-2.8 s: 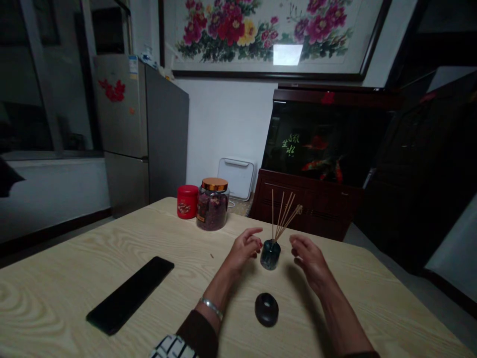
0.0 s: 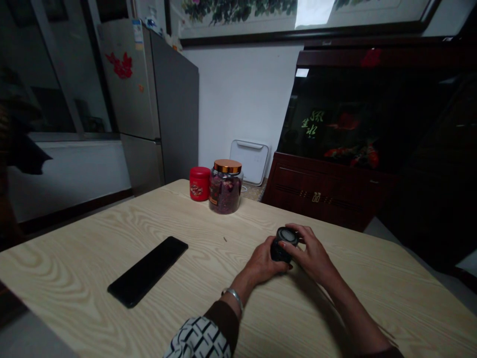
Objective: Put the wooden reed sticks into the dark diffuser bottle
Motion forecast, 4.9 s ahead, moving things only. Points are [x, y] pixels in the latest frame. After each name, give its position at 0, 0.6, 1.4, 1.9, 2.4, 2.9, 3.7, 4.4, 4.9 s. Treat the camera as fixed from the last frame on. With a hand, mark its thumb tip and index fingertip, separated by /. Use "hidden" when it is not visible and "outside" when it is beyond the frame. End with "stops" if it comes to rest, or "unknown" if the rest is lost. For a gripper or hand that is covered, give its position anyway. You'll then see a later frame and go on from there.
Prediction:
dark glass diffuser bottle: [280, 254] [281, 253] [280, 255] [280, 255] [282, 257] [283, 284] [288, 289] stops
round dark bottle cap: [287, 237] [286, 238] [287, 239] [286, 239] [288, 240] [289, 262] [293, 265] stops
left hand: [291, 269]/[284, 242] [293, 269]/[283, 242] [291, 268]/[284, 242] [291, 267]/[284, 242] [280, 261]/[279, 231] [264, 236]/[264, 232] [266, 243]/[261, 252] [279, 140]/[276, 184] [261, 185]/[261, 215]
right hand: [284, 241]/[286, 227] [316, 235]/[316, 226] [287, 245]/[286, 227] [286, 245]/[288, 229] [284, 247]/[286, 231] [291, 279]/[283, 250] [299, 246]/[299, 258] [436, 157]/[386, 207] [363, 198]/[347, 232]

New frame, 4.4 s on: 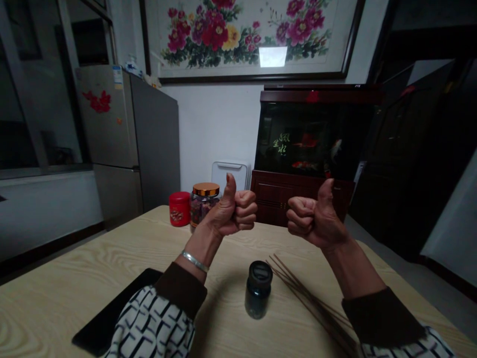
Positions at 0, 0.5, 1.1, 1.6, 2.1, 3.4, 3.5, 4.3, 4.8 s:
dark glass diffuser bottle: [257, 296] [257, 296] [253, 296] [252, 292] [250, 289] [251, 276] stops
round dark bottle cap: [260, 272] [260, 272] [257, 274] [255, 272] [258, 267] [265, 305] [260, 312] [249, 318] [249, 318]
wooden reed stick: hidden hidden hidden hidden hidden hidden hidden [310, 295] [299, 288]
left hand: [234, 173]/[237, 206] [229, 206]/[232, 233] [263, 312]/[265, 272] [265, 303]/[265, 274] [263, 302]/[265, 275] [259, 286]/[258, 259] stops
right hand: [327, 179]/[311, 214] [305, 208]/[299, 237] [250, 279]/[259, 270] [253, 280]/[252, 250] [259, 277]/[252, 257] [263, 310]/[272, 297] [259, 325]/[267, 312] [302, 295]/[299, 300] [297, 283]/[296, 286]

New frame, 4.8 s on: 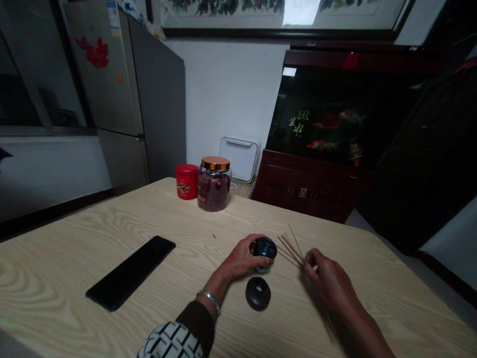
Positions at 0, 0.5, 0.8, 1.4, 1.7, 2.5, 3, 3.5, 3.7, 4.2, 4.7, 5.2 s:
wooden reed stick: [309, 271] [310, 235] [322, 203] [287, 214] stops
wooden reed stick: hidden hidden hidden hidden hidden hidden [314, 276] [316, 246] [325, 214] [309, 210] [292, 216] [292, 216]
right hand: [309, 265]/[307, 268] [310, 235]/[308, 231] [312, 210]/[312, 207] [280, 222]/[279, 222] [273, 228]/[272, 230] [306, 263]/[309, 263] [305, 263]/[305, 264] [312, 233]/[313, 236] [323, 212]/[326, 213] [302, 215]/[304, 215] [280, 227]/[282, 231] [301, 257]/[304, 259]

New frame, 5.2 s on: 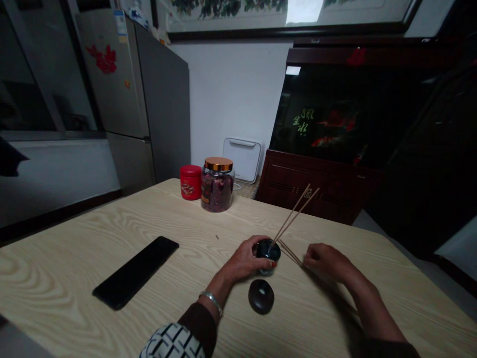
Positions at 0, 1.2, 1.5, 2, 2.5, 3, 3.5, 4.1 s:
wooden reed stick: [319, 280] [326, 219] [331, 207] [302, 214] [289, 214] stops
wooden reed stick: hidden hidden hidden hidden hidden [320, 281] [320, 272] [335, 209]
right hand: [306, 260]/[309, 262] [328, 216]/[328, 218] [323, 212]/[325, 213] [297, 220]/[298, 222] [290, 228]/[291, 228] [312, 267]/[311, 267] [311, 259]/[312, 263] [329, 212]/[333, 214]

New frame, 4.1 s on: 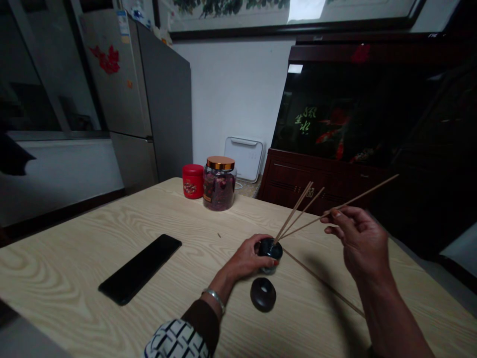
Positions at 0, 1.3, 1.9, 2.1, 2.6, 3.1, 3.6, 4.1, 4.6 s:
wooden reed stick: [337, 208] [296, 216] [296, 216] [296, 216] [296, 216] [296, 216] hidden hidden hidden
wooden reed stick: hidden [322, 280] [322, 279] [327, 265] [346, 206] [321, 209] [303, 214] [289, 214] [290, 214]
right hand: [332, 210]/[335, 212] [312, 265]/[311, 265] [313, 268]/[307, 266] [315, 251]/[313, 253] [341, 209]/[344, 208] [317, 213]/[317, 212] [298, 220]/[298, 220] [289, 232]/[289, 232] [319, 274]/[315, 273]

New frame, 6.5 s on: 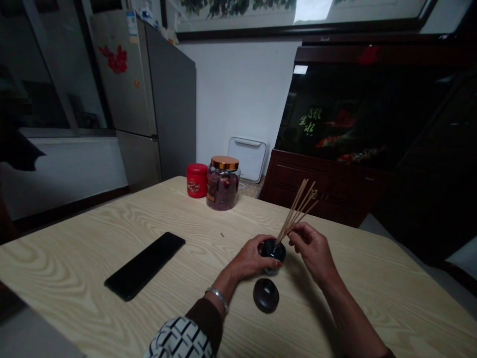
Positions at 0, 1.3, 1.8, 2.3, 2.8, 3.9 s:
dark glass diffuser bottle: [273, 257] hidden [288, 238] [288, 238] [288, 238] [271, 251]
wooden reed stick: [297, 223] [304, 203] [304, 203] [304, 203] [304, 203] hidden
left hand: [280, 267]/[277, 239] [274, 252]/[268, 242] [287, 235]/[282, 228] [301, 183]/[297, 135] [283, 215]/[283, 176] [280, 268]/[278, 236]

